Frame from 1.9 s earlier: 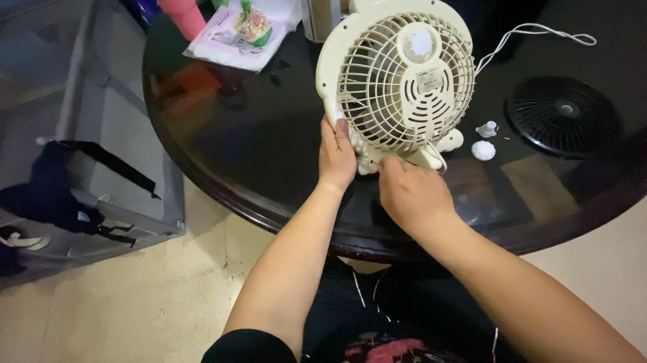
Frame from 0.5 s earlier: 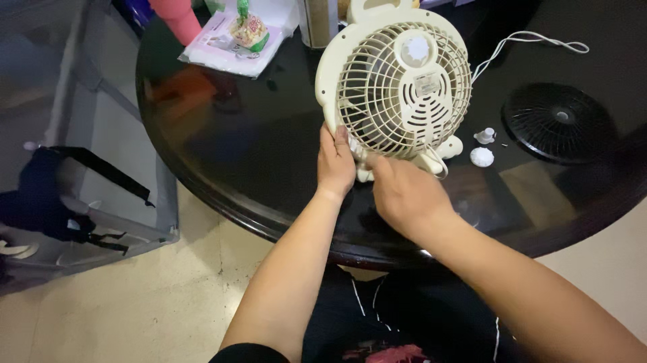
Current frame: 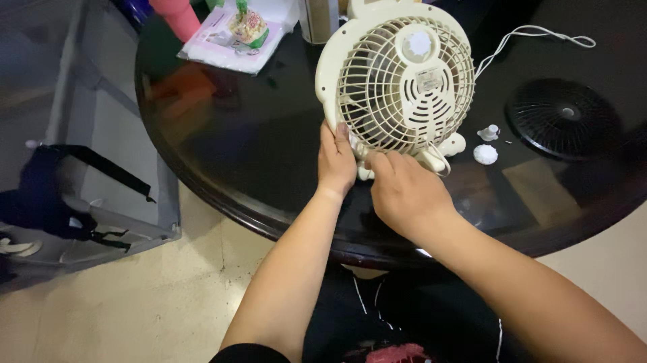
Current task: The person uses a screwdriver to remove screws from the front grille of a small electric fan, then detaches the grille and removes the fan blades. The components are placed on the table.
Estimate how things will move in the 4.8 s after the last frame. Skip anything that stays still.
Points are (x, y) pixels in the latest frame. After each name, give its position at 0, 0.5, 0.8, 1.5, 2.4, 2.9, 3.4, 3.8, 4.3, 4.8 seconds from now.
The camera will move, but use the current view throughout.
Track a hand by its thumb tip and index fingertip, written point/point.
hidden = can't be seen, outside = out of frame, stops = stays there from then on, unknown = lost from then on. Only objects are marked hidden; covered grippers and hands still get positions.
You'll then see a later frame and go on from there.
blue-handled screwdriver: hidden hidden hidden hidden (388, 170) (388, 169) (389, 170) (389, 172) (387, 173) (393, 192)
right hand: (380, 174)/(373, 160) (382, 170)/(374, 156) (380, 171)/(379, 158) (381, 177)/(380, 158) (386, 174)/(389, 159) (387, 175)/(388, 161) (387, 176)/(388, 157) (387, 179)/(389, 158) (387, 187)/(386, 167) (385, 194)/(377, 185)

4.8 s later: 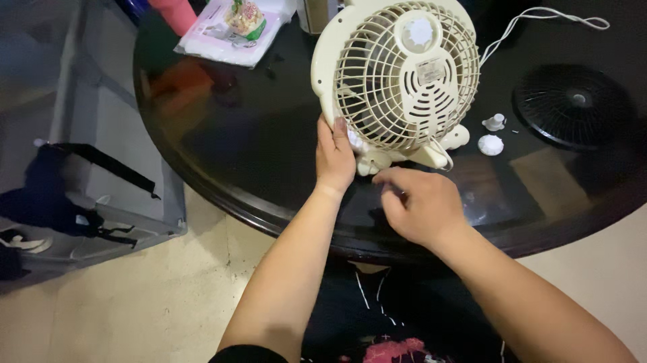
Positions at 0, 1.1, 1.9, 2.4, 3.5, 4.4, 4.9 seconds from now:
small cream electric fan: (395, 75) (423, 73) (425, 65) (413, 66) (406, 71) (414, 64) (404, 75)
blue-handled screwdriver: (394, 188) (458, 110) (470, 95) hidden outside outside (473, 47)
left hand: (339, 120)/(336, 107) (398, 178)/(390, 145) (388, 164)/(382, 132) (419, 35)/outside (394, 41)/outside (396, 154)/(366, 81) (370, 153)/(359, 86)
right hand: (386, 190)/(378, 180) (397, 132)/(469, 57) (421, 119)/(465, 60) (416, 8)/outside (410, 24)/outside (410, 6)/outside (419, 76)/(459, 55)

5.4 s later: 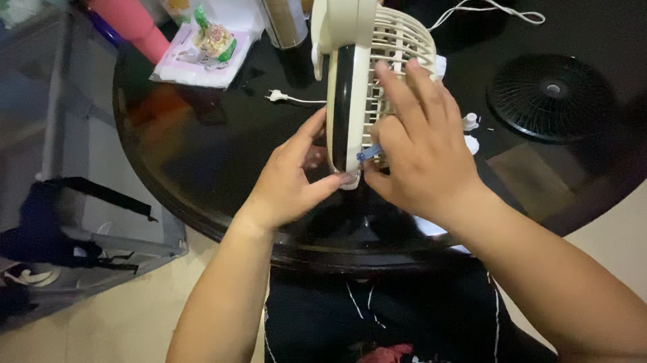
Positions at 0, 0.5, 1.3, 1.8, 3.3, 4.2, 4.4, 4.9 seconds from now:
small cream electric fan: (369, 85) (377, 75) (369, 81) (372, 83) (374, 74) (363, 75) stops
blue-handled screwdriver: (370, 153) (367, 167) (377, 169) (380, 171) (405, 175) (423, 108) (398, 106) (370, 94)
left hand: (345, 183)/(329, 107) (356, 183)/(347, 146) (344, 181)/(342, 148) (359, 187)/(349, 148) (381, 164)/(317, 89) (330, 103)/(301, 59) (324, 99)/(299, 54) (322, 96)/(297, 50)
right hand: (374, 161)/(385, 133) (386, 154)/(387, 146) (386, 151)/(390, 141) (393, 159)/(395, 143) (381, 165)/(407, 158) (422, 110)/(422, 95) (395, 111)/(396, 93) (372, 101)/(375, 88)

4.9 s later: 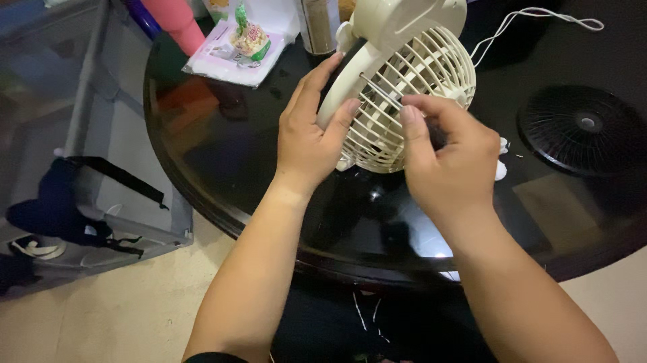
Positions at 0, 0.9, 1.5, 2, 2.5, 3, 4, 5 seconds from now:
small cream electric fan: (395, 83) (392, 83) (393, 84) (395, 81) (396, 79) (396, 79) (387, 78) (382, 86)
blue-handled screwdriver: (402, 105) (406, 105) (411, 105) (416, 103) (421, 100) (434, 92) (428, 94) (472, 38)
left hand: (353, 101)/(335, 55) (354, 104)/(333, 57) (356, 105)/(332, 57) (359, 100)/(331, 53) (338, 83)/(331, 54) (337, 82)/(329, 46) (342, 87)/(330, 44) (329, 94)/(310, 51)
right hand: (404, 112)/(408, 99) (408, 106)/(423, 89) (422, 103)/(452, 92) (428, 103)/(455, 88) (444, 95)/(468, 81) (447, 85)/(472, 67) (438, 96)/(450, 71) (464, 56)/(459, 85)

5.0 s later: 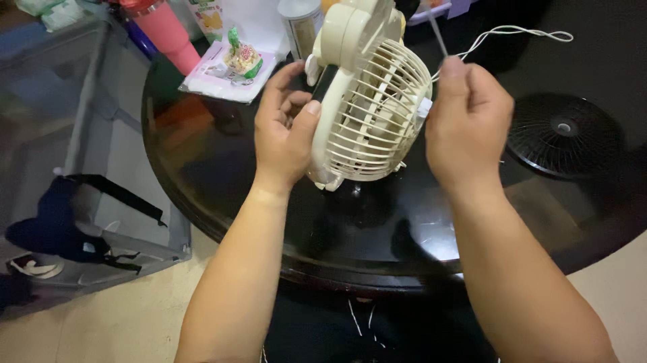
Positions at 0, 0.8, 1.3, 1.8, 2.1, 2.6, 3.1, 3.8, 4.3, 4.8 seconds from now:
small cream electric fan: (366, 96) (356, 95) (366, 96) (363, 95) (362, 100) (362, 99) (358, 100) (351, 99) (346, 107) (354, 104)
blue-handled screwdriver: (444, 50) (395, 61) (431, 48) (428, 54) (427, 47) (410, 48) (421, 49) (433, 7) (395, 4) outside
left hand: (316, 104)/(297, 65) (317, 105)/(291, 63) (377, 53)/outside outside outside (358, 3)/outside (359, 9)/outside outside outside (355, 85)/outside
right hand: (437, 66)/(435, 93) (357, 117)/(397, 48) (438, 55)/(435, 67) (427, 61)/(432, 61) (426, 56)/(436, 52) (422, 48)/(413, 76) (410, 55)/(426, 46) (368, 60)/(411, 18) (337, 70)/(365, 2) (353, 61)/outside

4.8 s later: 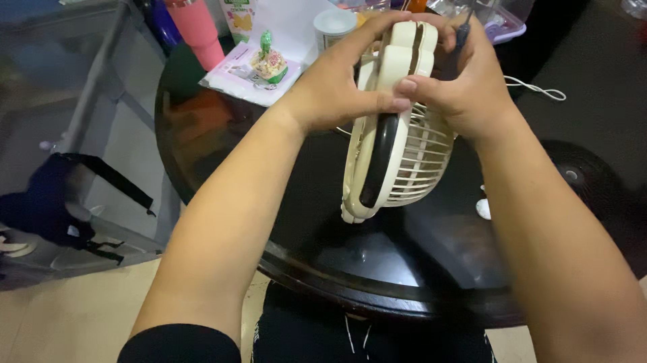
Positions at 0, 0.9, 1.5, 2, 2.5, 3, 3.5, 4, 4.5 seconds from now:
blue-handled screwdriver: (462, 34) (457, 42) (465, 43) (453, 118) (451, 120) (453, 117) (448, 120) (460, 164) (445, 166)
left hand: (401, 109)/(404, 13) (398, 107)/(411, 27) (396, 124)/(360, 39) (369, 173)/(364, 125) (363, 169)/(359, 129) (381, 186)/(355, 127) (361, 162)/(350, 122) (372, 147)/(353, 114) (366, 145)/(355, 117)
right hand: (405, 87)/(425, 31) (400, 91)/(416, 32) (399, 87)/(427, 22) (402, 173)/(454, 80) (400, 172)/(442, 80) (401, 170)/(439, 80) (397, 170)/(439, 81) (471, 175)/(471, 178) (433, 169)/(446, 164)

